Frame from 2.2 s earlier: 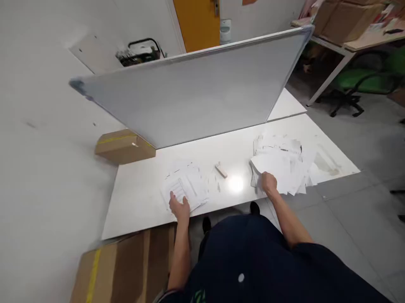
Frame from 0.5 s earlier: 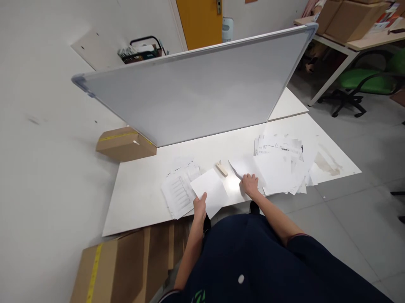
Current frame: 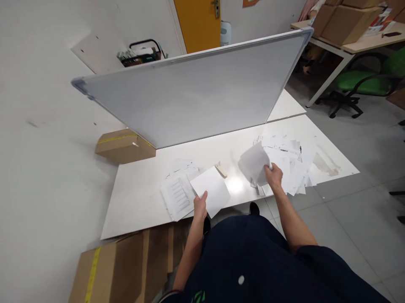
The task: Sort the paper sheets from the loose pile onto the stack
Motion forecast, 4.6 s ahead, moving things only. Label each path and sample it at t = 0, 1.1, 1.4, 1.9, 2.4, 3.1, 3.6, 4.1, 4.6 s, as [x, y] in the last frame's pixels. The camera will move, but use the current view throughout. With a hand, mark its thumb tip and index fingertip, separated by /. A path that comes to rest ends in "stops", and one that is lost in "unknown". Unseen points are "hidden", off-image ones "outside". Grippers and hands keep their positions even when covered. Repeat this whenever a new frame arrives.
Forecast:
white paper sheets: [211, 190] [209, 183] [219, 184] [219, 182] [222, 182] [220, 184] [226, 184] [225, 186] [224, 187]
white paper sheet: [254, 163] [237, 182] hidden hidden hidden hidden hidden hidden hidden
left hand: [207, 191]/[206, 189] [208, 188]/[210, 186] [206, 186]/[211, 184] [212, 188]/[214, 190] [214, 186]/[214, 184] [209, 191]/[205, 181] [214, 190]/[214, 188] [213, 190]/[211, 183] [214, 188]/[214, 188]
right hand: [267, 165]/[266, 166] [252, 170]/[245, 171] [237, 181]/[237, 186] [232, 180]/[228, 176] [231, 180]/[228, 179] [239, 181]/[236, 182] [242, 181]/[242, 178] [240, 181]/[237, 180] [238, 182]/[238, 183]

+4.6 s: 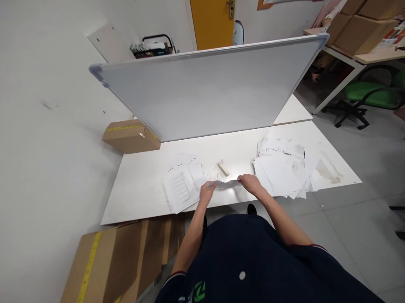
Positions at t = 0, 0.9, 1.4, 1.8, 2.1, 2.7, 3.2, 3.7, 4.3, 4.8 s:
white paper sheets: [225, 184] [229, 187] [230, 182] [244, 186] [245, 185] [245, 182] [243, 180] [216, 180] [182, 186] [181, 189]
white paper sheets: hidden hidden hidden hidden hidden hidden hidden hidden [274, 168] [235, 183]
left hand: [216, 184]/[215, 184] [214, 186]/[214, 186] [216, 181]/[212, 182] [222, 187]/[220, 182] [223, 182]/[223, 174] [223, 180]/[225, 173] [225, 182]/[225, 173] [207, 187]/[207, 187] [180, 195]/[167, 192] [221, 186]/[219, 182]
right hand: [240, 181]/[239, 182] [239, 182]/[237, 184] [240, 184]/[239, 185] [255, 185]/[254, 186] [255, 185]/[254, 186] [254, 181]/[253, 182] [253, 179]/[253, 180] [233, 183]/[231, 184] [271, 179]/[272, 179] [243, 182]/[242, 185]

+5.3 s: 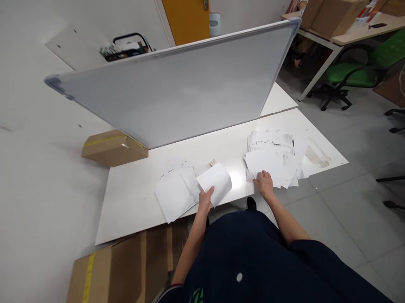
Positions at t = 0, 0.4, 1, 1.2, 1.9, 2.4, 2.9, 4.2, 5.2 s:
white paper sheets: [215, 183] [216, 184] [217, 180] [219, 179] [219, 178] [216, 179] [217, 183] [237, 179] [216, 183]
white paper sheet: [264, 164] [246, 157] hidden hidden hidden hidden hidden hidden hidden
left hand: [213, 186]/[212, 183] [211, 183]/[210, 181] [210, 182]/[213, 180] [213, 184]/[214, 183] [210, 182]/[209, 180] [201, 181]/[199, 178] [212, 187]/[212, 184] [215, 180]/[219, 171] [206, 186]/[207, 185]
right hand: [256, 178]/[258, 175] [257, 165]/[254, 166] [234, 176]/[234, 177] [232, 176]/[230, 169] [229, 176]/[225, 173] [230, 174]/[227, 175] [232, 179]/[228, 179] [244, 175]/[244, 177] unknown

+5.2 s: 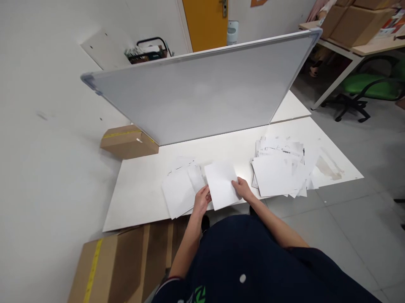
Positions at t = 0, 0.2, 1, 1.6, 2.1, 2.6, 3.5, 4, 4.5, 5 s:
white paper sheets: [221, 184] [210, 189] [180, 189] [178, 193] stops
white paper sheets: hidden hidden [272, 169] [229, 183] [225, 185] [228, 182] [221, 181] [224, 183] [222, 186] [224, 186]
left hand: [211, 186]/[212, 185] [203, 192]/[203, 191] [176, 199]/[163, 196] [204, 182]/[217, 180] [206, 181]/[208, 183] unknown

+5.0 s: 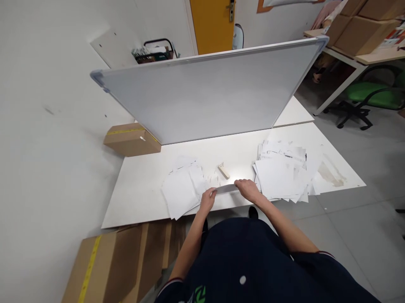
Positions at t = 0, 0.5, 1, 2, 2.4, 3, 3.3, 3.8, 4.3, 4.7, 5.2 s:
white paper sheets: [225, 189] [246, 190] [246, 187] [248, 177] [214, 185] [181, 189] [179, 193] stops
white paper sheets: hidden hidden hidden hidden hidden hidden [268, 173] [229, 194] [214, 189] [213, 193] [211, 194]
left hand: [217, 190]/[219, 190] [220, 190]/[223, 186] [224, 185]/[225, 176] [227, 184]/[224, 175] [207, 190]/[207, 188] [181, 196]/[168, 192] [194, 194]/[186, 187] [217, 188]/[220, 185] [209, 190]/[208, 186] [208, 192]/[206, 189] [207, 193]/[205, 191]
right hand: [240, 186]/[237, 186] [255, 187]/[254, 188] [254, 184]/[253, 184] [257, 176]/[256, 176] unknown

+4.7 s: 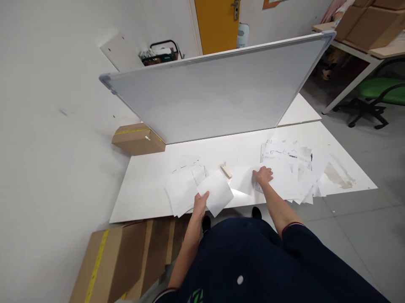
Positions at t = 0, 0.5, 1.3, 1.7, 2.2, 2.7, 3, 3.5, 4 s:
white paper sheets: [215, 192] [213, 193] [213, 186] [222, 191] [223, 183] [224, 182] [223, 182] [225, 187] [226, 186]
white paper sheet: [244, 180] [244, 177] [238, 188] hidden hidden hidden hidden hidden hidden
left hand: [210, 191]/[209, 188] [209, 192]/[207, 190] [206, 181]/[215, 180] [210, 184]/[217, 181] [217, 186]/[219, 184] [218, 184]/[218, 183] [212, 185]/[207, 174] [217, 189]/[216, 181] [218, 187]/[220, 185]
right hand: [255, 171]/[261, 169] [254, 169]/[258, 166] [237, 167]/[240, 168] [230, 172]/[231, 161] [232, 182]/[229, 182] [234, 184]/[233, 184] [239, 182]/[237, 182] [239, 187]/[238, 188] [240, 186]/[238, 187]

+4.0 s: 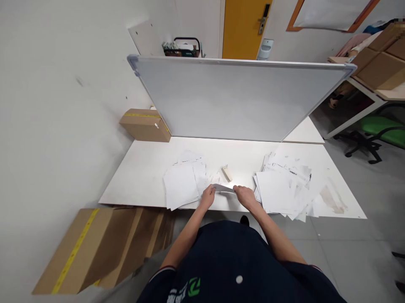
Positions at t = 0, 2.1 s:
white paper sheets: [223, 189] [213, 183]
left hand: [216, 187]/[218, 187] [206, 189]/[206, 189]
right hand: [238, 191]/[236, 191] [231, 185]/[231, 189]

